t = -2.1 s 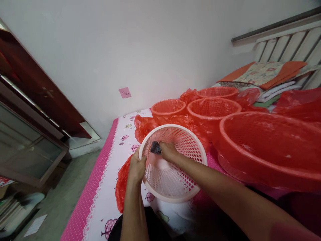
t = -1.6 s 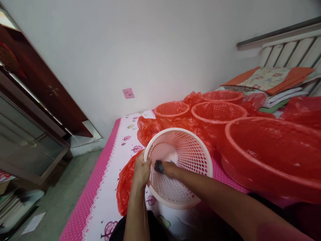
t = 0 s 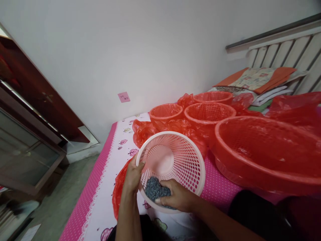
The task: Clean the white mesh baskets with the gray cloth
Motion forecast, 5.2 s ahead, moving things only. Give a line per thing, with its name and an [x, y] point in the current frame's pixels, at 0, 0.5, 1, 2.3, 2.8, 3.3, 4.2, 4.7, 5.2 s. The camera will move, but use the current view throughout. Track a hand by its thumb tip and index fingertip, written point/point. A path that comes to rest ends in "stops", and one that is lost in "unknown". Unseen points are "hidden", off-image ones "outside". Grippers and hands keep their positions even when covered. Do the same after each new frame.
gray cloth: hidden [160, 199] [181, 170] hidden hidden [163, 171] [161, 190] [172, 198] [182, 185]

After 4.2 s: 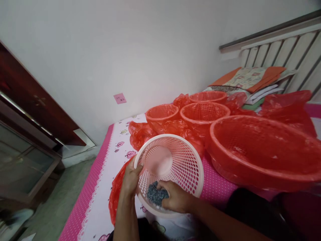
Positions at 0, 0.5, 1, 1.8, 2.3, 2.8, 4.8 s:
white mesh basket: [169, 174] [169, 175] [168, 174] [163, 167] [165, 169] stops
gray cloth: [157, 193] [169, 201] [179, 187] [166, 186] [157, 188] [160, 188] [154, 189]
left hand: [145, 162]/[144, 150] [145, 163]/[146, 151] [145, 163]/[145, 151] [141, 161]/[137, 153] unknown
right hand: [162, 205]/[156, 195] [180, 209]/[168, 204] [184, 192]/[177, 189] [167, 205]/[159, 184] [157, 200]/[156, 191] [163, 195]/[161, 195] [150, 205]/[147, 178]

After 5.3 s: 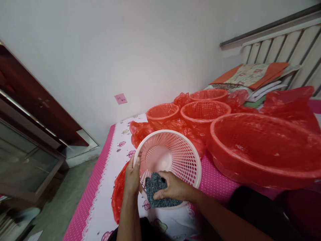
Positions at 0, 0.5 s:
gray cloth: [160, 191] [167, 187]
right hand: [151, 201]/[151, 186] [163, 183]/[168, 181]

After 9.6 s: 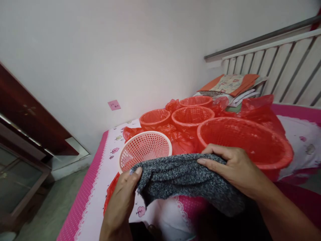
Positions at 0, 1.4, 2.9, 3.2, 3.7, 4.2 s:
gray cloth: [187, 179] [180, 183] [165, 168] [192, 165] [181, 178] [186, 181]
left hand: [140, 167]/[144, 176] [185, 179]/[177, 157] [153, 160]/[145, 148] [162, 160]/[155, 151] [176, 164]/[175, 160] [176, 171]/[175, 162]
right hand: [197, 158]/[204, 165] [190, 150]/[177, 152] [184, 166]/[174, 163] [198, 148]/[188, 141] [185, 168]/[182, 153] [195, 164]/[184, 154]

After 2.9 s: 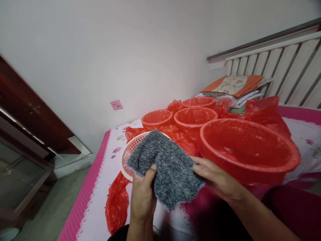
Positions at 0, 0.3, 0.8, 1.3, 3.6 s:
gray cloth: [168, 169] [196, 166] [185, 179] [189, 182] hidden
left hand: [157, 161]/[148, 149] [165, 160]/[158, 151] [180, 165]/[178, 161] [180, 172]/[178, 163] [113, 157]/[114, 158]
right hand: [187, 167]/[177, 164] [202, 149]/[192, 142] [189, 169]/[185, 153] [199, 165]/[187, 155] unknown

